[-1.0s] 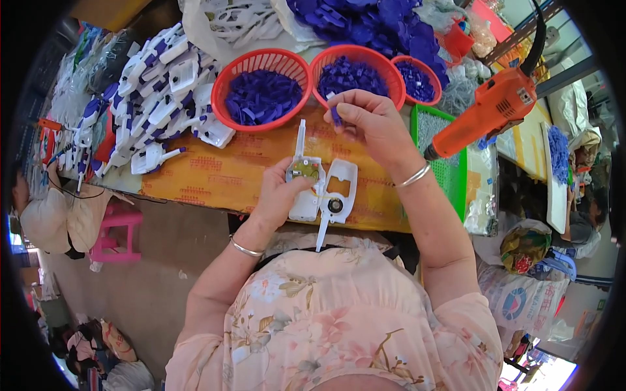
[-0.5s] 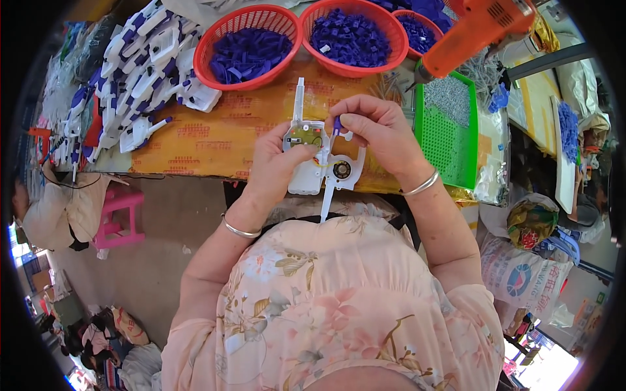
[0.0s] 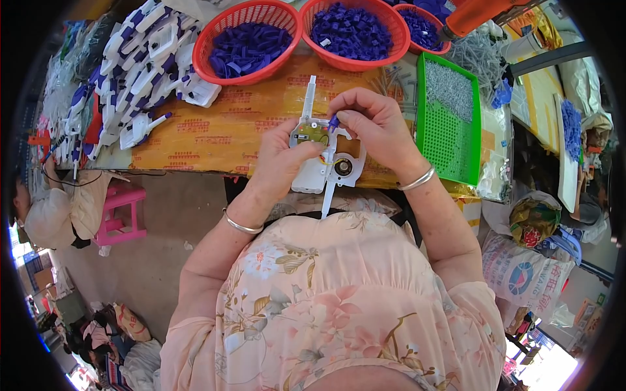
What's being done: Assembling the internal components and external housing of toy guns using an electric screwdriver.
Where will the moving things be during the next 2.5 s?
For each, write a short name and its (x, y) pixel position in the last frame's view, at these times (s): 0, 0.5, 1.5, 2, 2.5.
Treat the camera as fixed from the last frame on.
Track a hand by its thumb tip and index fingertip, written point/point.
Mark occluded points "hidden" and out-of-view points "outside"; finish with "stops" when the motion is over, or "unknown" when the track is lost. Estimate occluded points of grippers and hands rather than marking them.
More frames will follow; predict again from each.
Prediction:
right hand: (342, 115)/(331, 107) (339, 117)/(333, 114) (336, 122)/(330, 117) (341, 124)/(330, 121) (333, 121)/(328, 111)

